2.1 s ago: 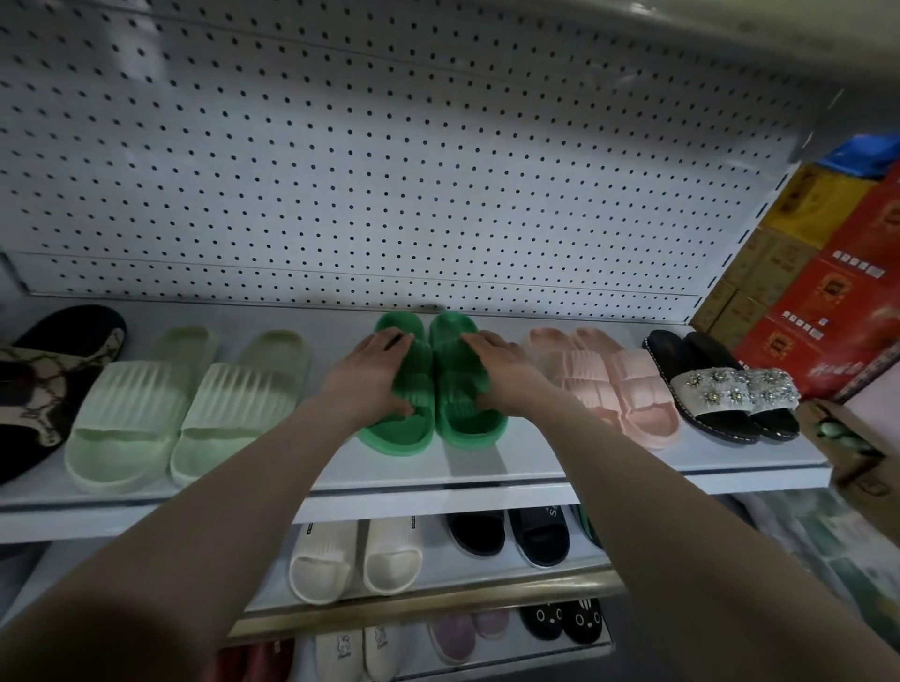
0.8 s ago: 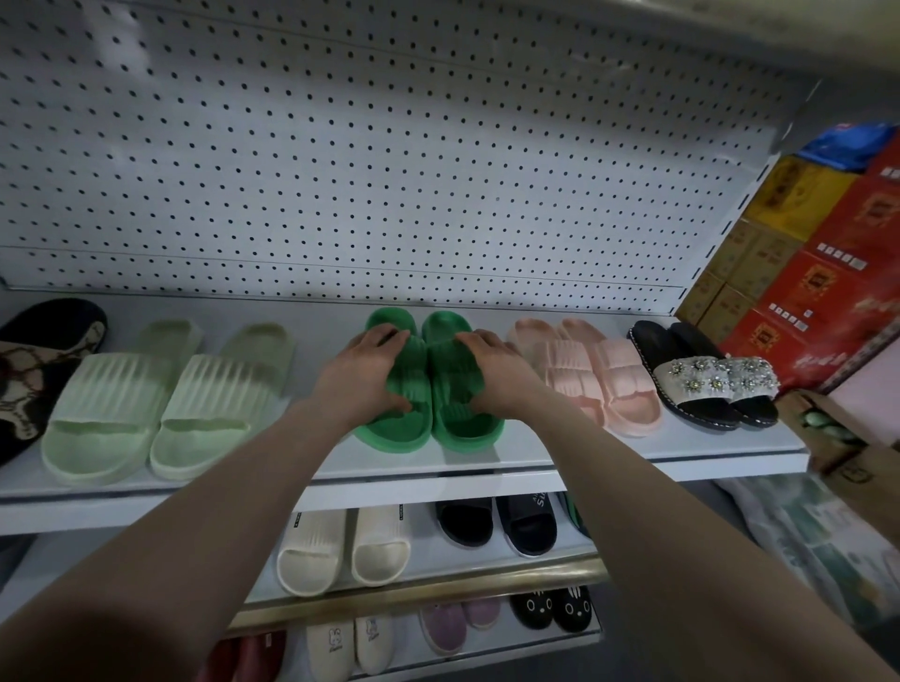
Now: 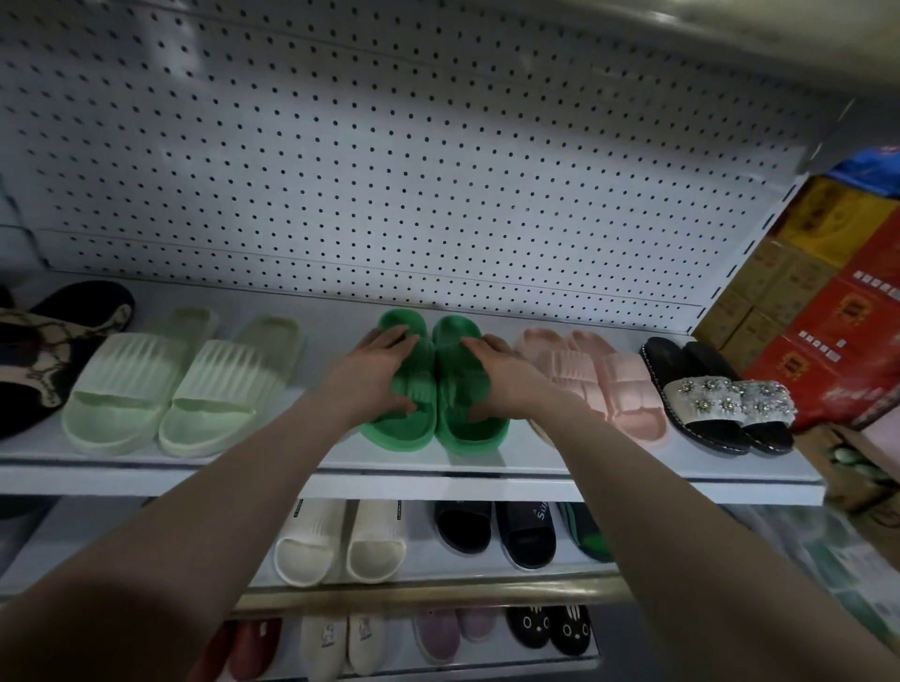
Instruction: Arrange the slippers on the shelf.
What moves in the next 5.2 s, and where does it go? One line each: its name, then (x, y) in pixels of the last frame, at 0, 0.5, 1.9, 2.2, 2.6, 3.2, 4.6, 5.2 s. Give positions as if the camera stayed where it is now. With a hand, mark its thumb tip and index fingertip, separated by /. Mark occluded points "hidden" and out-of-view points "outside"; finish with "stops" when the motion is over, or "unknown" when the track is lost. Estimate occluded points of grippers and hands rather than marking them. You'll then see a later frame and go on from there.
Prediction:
pale green ribbed slide: (136, 377) (136, 377) (199, 374) (206, 370) (207, 367) (210, 366) stops
pale green ribbed slide: (231, 382) (231, 382) (284, 382) (291, 376) stops
left hand: (422, 407)/(414, 327) (367, 384)/(369, 313) (198, 404)/(224, 320) (206, 401)/(233, 318) (210, 395)/(231, 313) (211, 395)/(233, 314) (207, 386)/(233, 310) (199, 392)/(229, 321)
right hand: (463, 417)/(465, 335) (390, 364)/(402, 317) (275, 414)/(287, 333) (288, 408)/(292, 330) (287, 404)/(291, 327) (286, 404)/(290, 327) (287, 401)/(289, 331) (265, 399)/(285, 329)

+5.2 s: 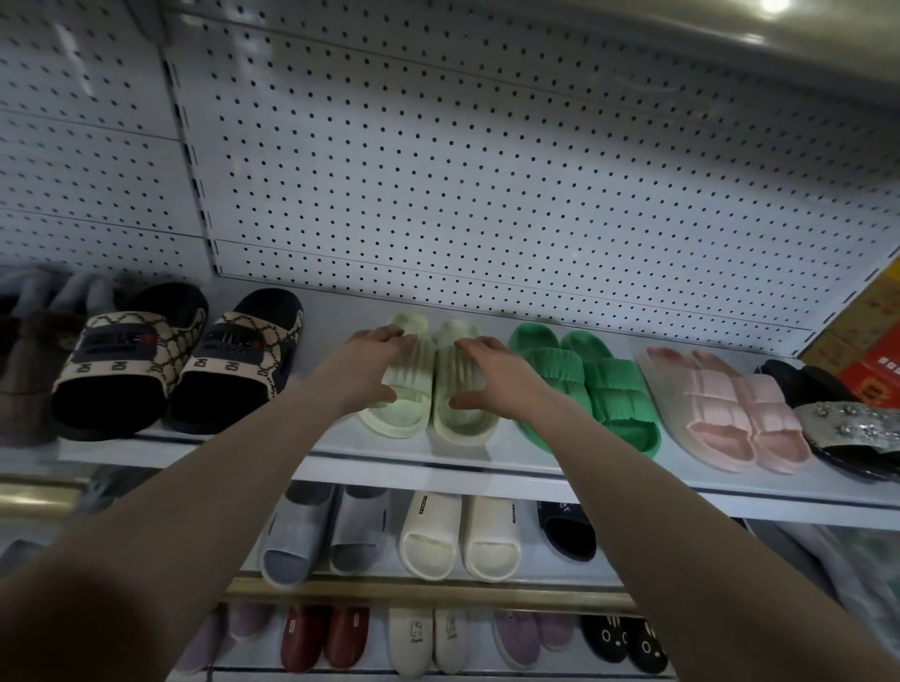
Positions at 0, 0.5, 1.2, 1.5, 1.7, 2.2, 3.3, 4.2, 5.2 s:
black slide with beige patterned strap: (129, 359) (129, 359) (139, 358) (146, 356) (157, 352) (210, 346) (230, 342) (215, 338) (221, 337)
black slide with beige patterned strap: (239, 357) (239, 357) (233, 358) (239, 358) (246, 357) (288, 355) (301, 352) (280, 352) (290, 349)
brown corduroy fleece-lined slipper: (39, 366) (39, 366) (39, 366) (39, 366) (39, 366) (39, 366) (39, 366) (39, 366) (3, 358)
left hand: (389, 394)/(412, 331) (284, 363)/(311, 297) (128, 385)/(151, 297) (134, 379)/(158, 293) (146, 374)/(166, 292) (196, 372)/(216, 296) (210, 363)/(233, 293) (184, 349)/(191, 283) outside
right hand: (451, 404)/(458, 341) (327, 355)/(350, 304) (221, 389)/(234, 311) (230, 383)/(236, 303) (240, 379)/(246, 303) (280, 376)/(289, 306) (285, 373)/(296, 304) (218, 354)/(239, 290) outside/(6, 302)

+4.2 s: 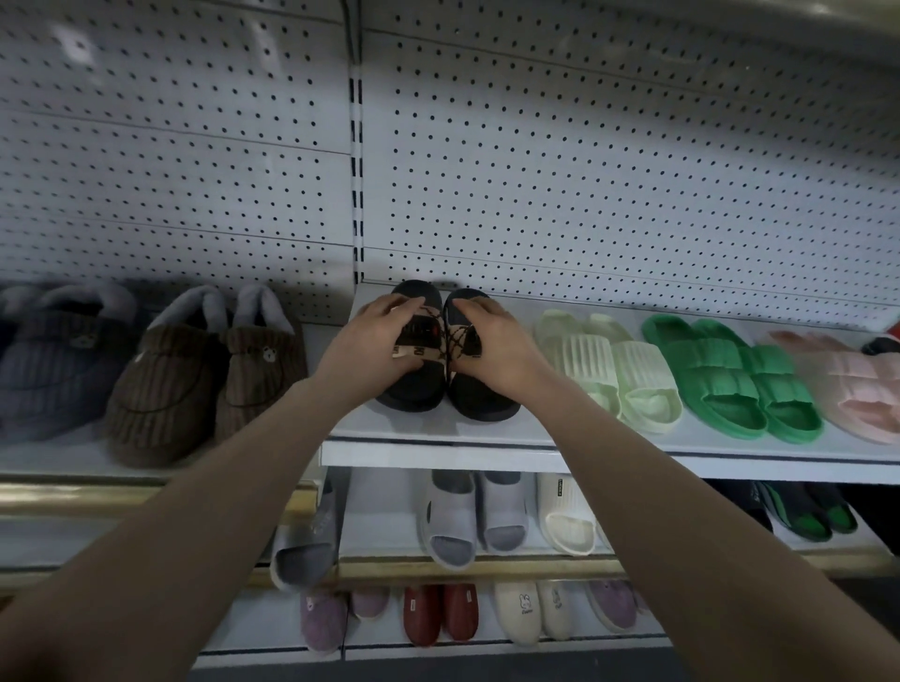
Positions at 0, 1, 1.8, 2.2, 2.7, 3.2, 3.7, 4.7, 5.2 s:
brown corduroy fleece-lined slipper: (166, 380) (161, 380) (184, 370) (181, 367) (185, 369) (191, 369) (199, 370) (202, 360) (202, 360)
brown corduroy fleece-lined slipper: (262, 363) (236, 373) (246, 364) (253, 364) (256, 377) (266, 377) (273, 373) stops
gray corduroy fleece-lined slipper: (63, 363) (63, 363) (63, 363) (63, 363) (63, 363) (63, 363) (63, 363) (76, 360) (85, 361)
left hand: (417, 358)/(417, 295) (158, 378)/(184, 337) (162, 394)/(202, 324) (169, 385)/(198, 306) (174, 384)/(203, 310) (183, 382)/(211, 311) (193, 382)/(224, 318) (4, 352)/(33, 306) outside/(10, 307)
right hand: (451, 361)/(457, 300) (233, 358)/(236, 321) (233, 356)/(235, 325) (237, 352)/(259, 324) (240, 353)/(261, 341) (252, 351)/(276, 335) (263, 341)/(285, 322) (51, 324)/(77, 307) outside/(39, 326)

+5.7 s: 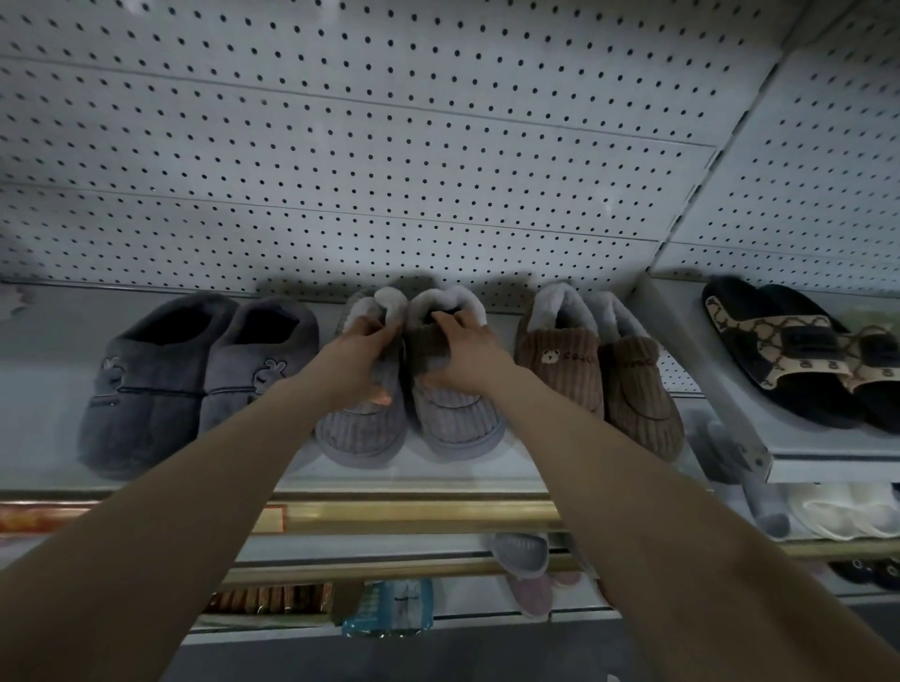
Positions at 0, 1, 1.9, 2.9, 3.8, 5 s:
gray plush rabbit slipper: (149, 384) (149, 384) (149, 384) (148, 378) (142, 368) (122, 377)
gray plush rabbit slipper: (259, 366) (259, 366) (259, 366) (270, 375) (283, 370) (280, 353)
left hand: (389, 398)/(401, 318) (397, 393)/(403, 317) (319, 367)/(324, 321) (172, 409)/(189, 338) (179, 392)/(178, 336) (325, 427)/(329, 404)
right hand: (415, 370)/(432, 315) (422, 378)/(447, 316) (354, 354)/(365, 307) (211, 417)/(253, 330) (213, 411)/(259, 328) (382, 419)/(387, 374)

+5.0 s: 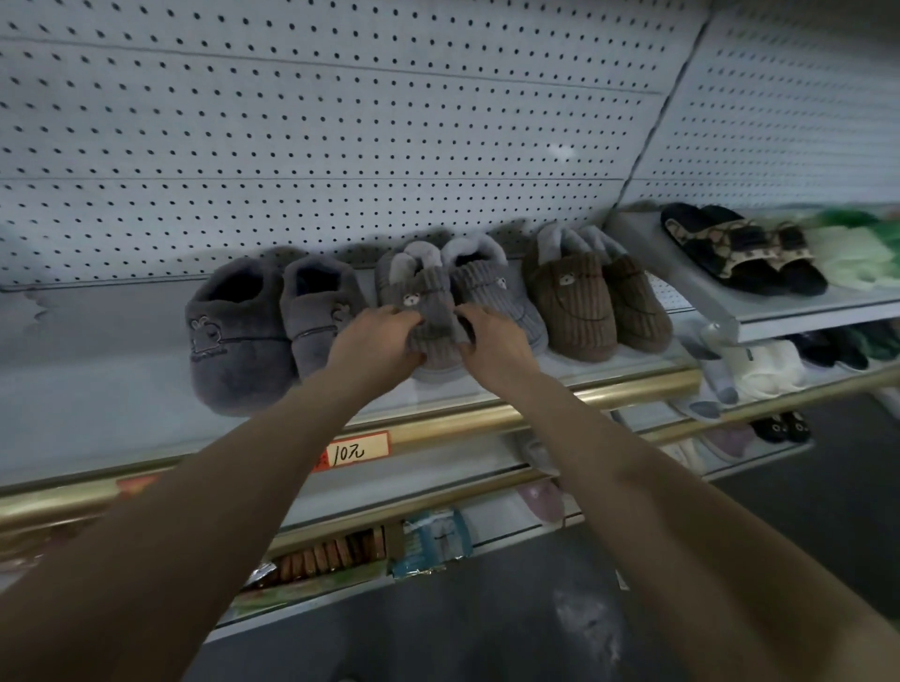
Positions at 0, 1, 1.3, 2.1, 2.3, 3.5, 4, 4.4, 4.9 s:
left hand: (423, 350)/(416, 334) (666, 450)/(664, 427) (703, 443)/(697, 421) (756, 413)/(745, 384) (760, 402)/(750, 371) (694, 387)/(685, 351) (682, 383)/(678, 350) (684, 384)/(678, 350) (687, 405)/(678, 376)
right hand: (462, 339)/(455, 305) (709, 448)/(695, 437) (740, 448)/(726, 434) (782, 411)/(767, 389) (789, 401)/(772, 379) (707, 382)/(702, 349) (714, 379)/(704, 350) (716, 388)/(704, 347) (716, 393)/(707, 349)

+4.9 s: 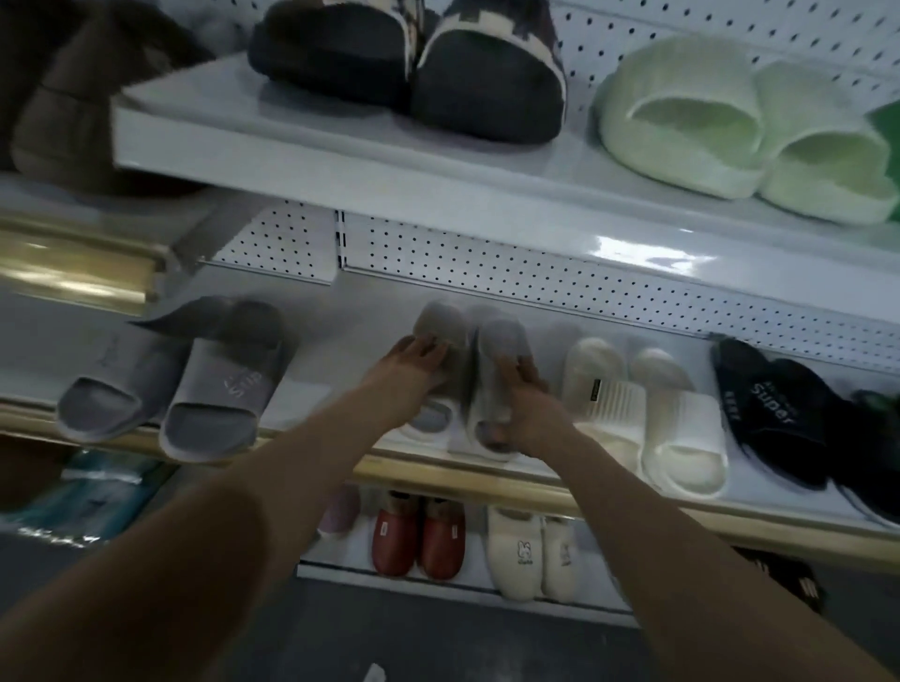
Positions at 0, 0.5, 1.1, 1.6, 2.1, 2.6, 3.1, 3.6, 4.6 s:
plain light gray slide: (433, 368) (382, 361) (354, 369) stops
plain light gray slide: (498, 385) (441, 370) (432, 377) stops
gray slide with Super lettering: (129, 375) (129, 375) (129, 375) (133, 362) (168, 350) (171, 343) (168, 342) (155, 343) (126, 356)
gray slide with Super lettering: (228, 382) (228, 382) (228, 382) (214, 388) (234, 365) (242, 359) (238, 360) (228, 355) (210, 369)
left hand: (410, 428)/(427, 375) (386, 409)/(392, 335) (258, 399)/(283, 347) (108, 404)/(142, 346) (166, 366)/(178, 308) (156, 363)/(181, 314) (154, 360)/(173, 310) (143, 364)/(160, 311) (305, 379)/(302, 326)
right hand: (480, 428)/(499, 346) (437, 408)/(438, 345) (352, 393)/(345, 341) (238, 396)/(226, 331) (257, 369)/(247, 314) (265, 373)/(259, 319) (269, 370)/(258, 319) (259, 362)/(254, 314) (381, 395)/(389, 330)

